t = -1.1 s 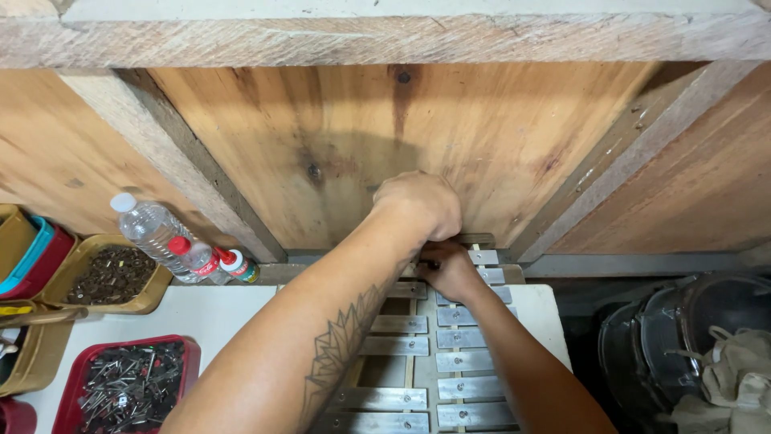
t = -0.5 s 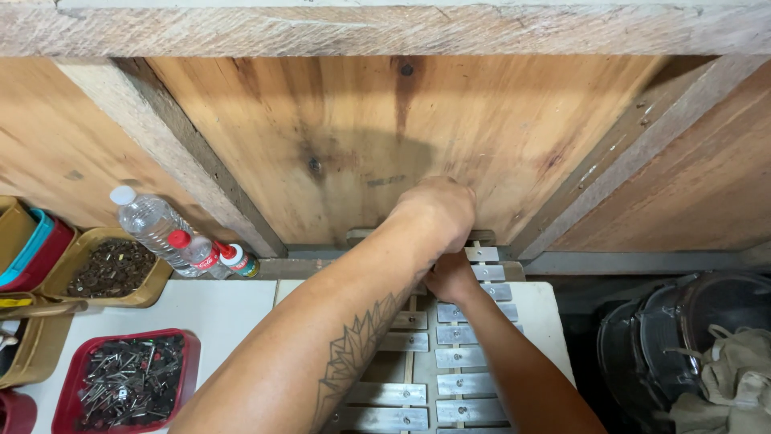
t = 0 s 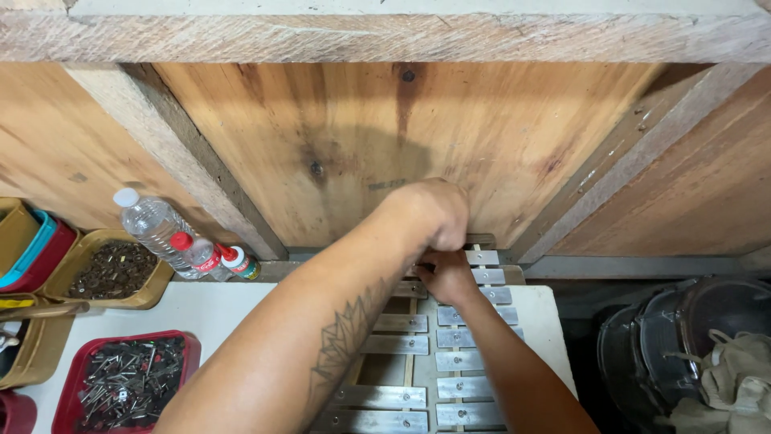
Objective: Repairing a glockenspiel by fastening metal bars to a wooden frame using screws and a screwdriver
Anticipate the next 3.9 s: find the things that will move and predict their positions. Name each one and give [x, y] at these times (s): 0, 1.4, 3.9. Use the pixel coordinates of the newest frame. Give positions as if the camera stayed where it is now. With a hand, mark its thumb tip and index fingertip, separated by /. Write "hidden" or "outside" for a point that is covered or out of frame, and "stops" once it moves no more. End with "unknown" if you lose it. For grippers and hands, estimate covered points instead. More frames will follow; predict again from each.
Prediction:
screwdriver with dark handle: hidden [421, 244] [401, 249]
left hand: [453, 227]/[452, 226] [438, 211]/[436, 205] [374, 273]/[376, 257]

